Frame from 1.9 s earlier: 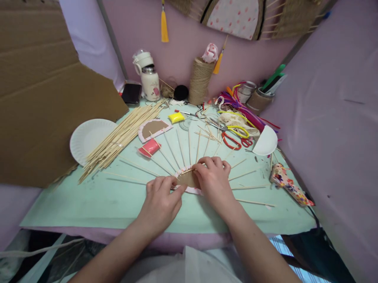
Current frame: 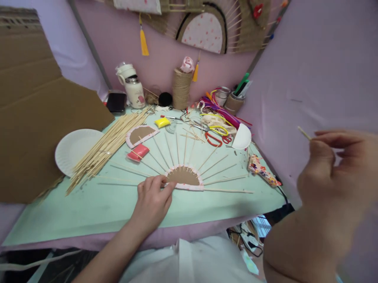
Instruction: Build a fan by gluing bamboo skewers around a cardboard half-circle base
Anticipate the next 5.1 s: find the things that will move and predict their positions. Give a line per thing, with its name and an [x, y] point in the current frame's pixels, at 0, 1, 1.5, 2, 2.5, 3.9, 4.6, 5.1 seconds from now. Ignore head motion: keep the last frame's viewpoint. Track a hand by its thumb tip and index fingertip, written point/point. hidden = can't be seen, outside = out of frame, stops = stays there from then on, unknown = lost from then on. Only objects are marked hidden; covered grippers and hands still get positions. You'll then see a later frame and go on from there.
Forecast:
floral hot glue gun: [260, 169] [260, 169] [260, 169] [260, 169] [258, 164] [183, 179] [179, 178] [178, 177]
short bamboo skewer piece: [305, 134] [209, 116] hidden hidden hidden hidden hidden hidden
left hand: [167, 190]/[175, 183] [166, 191]/[176, 185] [166, 191]/[175, 185] [169, 189]/[176, 185] [171, 192]/[179, 188] [175, 216]/[185, 215] stops
right hand: [303, 142]/[297, 140] [213, 121]/[213, 120] [239, 139]/[233, 138] unknown

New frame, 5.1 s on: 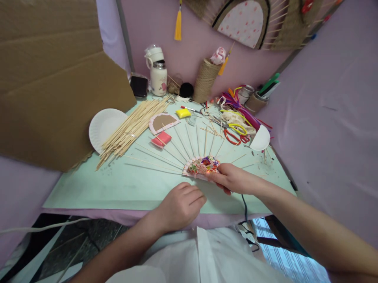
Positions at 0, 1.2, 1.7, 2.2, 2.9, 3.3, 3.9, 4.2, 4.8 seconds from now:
floral hot glue gun: [206, 166] [215, 157] [219, 156] [223, 156] [232, 157] [238, 161] [244, 169] [246, 170] [244, 174]
right hand: [203, 174]/[223, 189] [210, 163]/[224, 174] [214, 162]/[226, 168] [216, 161]/[233, 170] [224, 164]/[243, 172] [230, 167]/[243, 177] [236, 177]/[255, 185] [238, 177]/[253, 187] [240, 182]/[253, 189]

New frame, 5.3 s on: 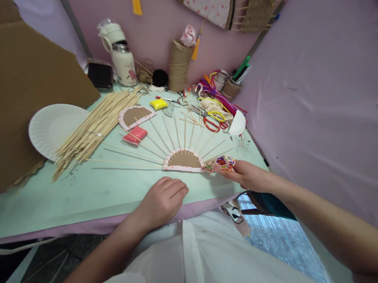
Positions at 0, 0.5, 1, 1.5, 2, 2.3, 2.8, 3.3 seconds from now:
floral hot glue gun: [221, 164] [208, 161] [193, 159] [192, 159] [191, 159] [193, 159] [207, 157] [197, 151]
right hand: [219, 172]/[231, 179] [207, 169]/[214, 174] [190, 168]/[196, 171] [189, 171]/[194, 169] [191, 169]/[193, 170] [192, 168]/[197, 170] [206, 165]/[218, 168] [197, 160]/[205, 162]

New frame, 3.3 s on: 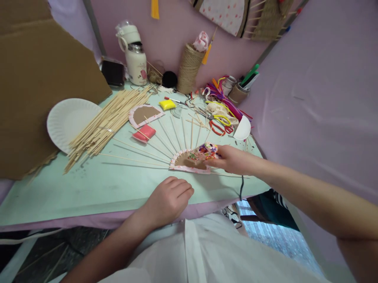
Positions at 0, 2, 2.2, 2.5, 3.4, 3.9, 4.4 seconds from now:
pink dotted fabric-covered half-circle: [145, 115] [146, 114] [146, 114] [145, 114] [186, 79] [224, 132] [211, 138]
floral hot glue gun: [206, 153] [229, 147] [228, 146] [238, 146] [255, 154] [258, 159] [258, 159]
left hand: [187, 193]/[193, 194] [147, 113]/[140, 109] [144, 113]/[137, 107] [149, 113]/[140, 105] [171, 81]/[168, 73] [214, 114]/[215, 121] [190, 133]/[192, 120]
right hand: [205, 161]/[212, 163] [225, 153]/[228, 164] [227, 152]/[224, 161] [239, 149]/[225, 155] [256, 158]/[256, 152] [246, 158]/[233, 142] [220, 157]/[220, 142]

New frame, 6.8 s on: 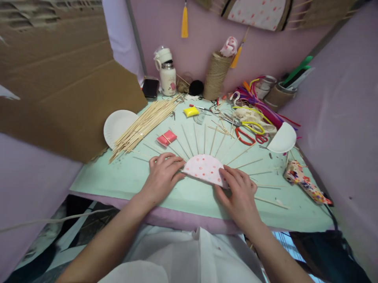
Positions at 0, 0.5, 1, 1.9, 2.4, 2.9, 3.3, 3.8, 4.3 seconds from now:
pink dotted fabric-covered half-circle: [204, 169] [205, 169] [208, 167] [210, 167] [211, 167] [211, 167] [211, 167] [216, 168] [215, 168]
left hand: [183, 173]/[185, 164] [185, 171]/[187, 165] [187, 170]/[188, 163] [188, 171]/[187, 165] [188, 171]/[187, 166] [188, 170]/[187, 165] [189, 169]/[188, 165] [205, 177]/[210, 161] [212, 187]/[220, 165]
right hand: [218, 184]/[219, 171] [227, 188]/[229, 175] [229, 185]/[229, 178] [229, 186]/[230, 179] [231, 185]/[231, 181] [231, 186]/[231, 179] [231, 185]/[230, 182] [240, 189]/[242, 182] [246, 190]/[246, 184]

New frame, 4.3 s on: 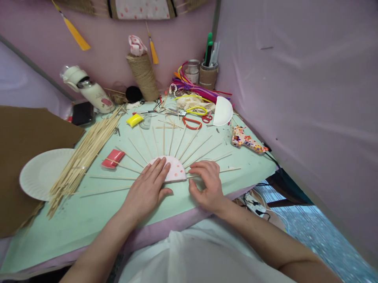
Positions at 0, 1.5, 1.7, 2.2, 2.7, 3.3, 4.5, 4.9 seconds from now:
cardboard half-circle base with skewer ribs: [167, 171] [164, 179] [157, 173] [139, 124] [147, 115] [145, 124] [143, 127] [140, 127]
pink dotted fabric-covered half-circle: [168, 169] [157, 181] [147, 176] [122, 122] [137, 112] [131, 124] [130, 126] [128, 125]
left hand: [171, 188]/[171, 164] [143, 187]/[148, 181] [135, 179]/[137, 172] [100, 135]/[96, 125] [113, 133]/[114, 118] [111, 141]/[103, 115] [115, 136]/[109, 125] [119, 134]/[114, 124]
right hand: [192, 179]/[190, 174] [169, 189]/[158, 165] [164, 188]/[153, 162] [148, 134]/[155, 121] [159, 115]/[164, 115] [153, 123]/[158, 120] [149, 128]/[156, 126] [150, 127]/[156, 113]

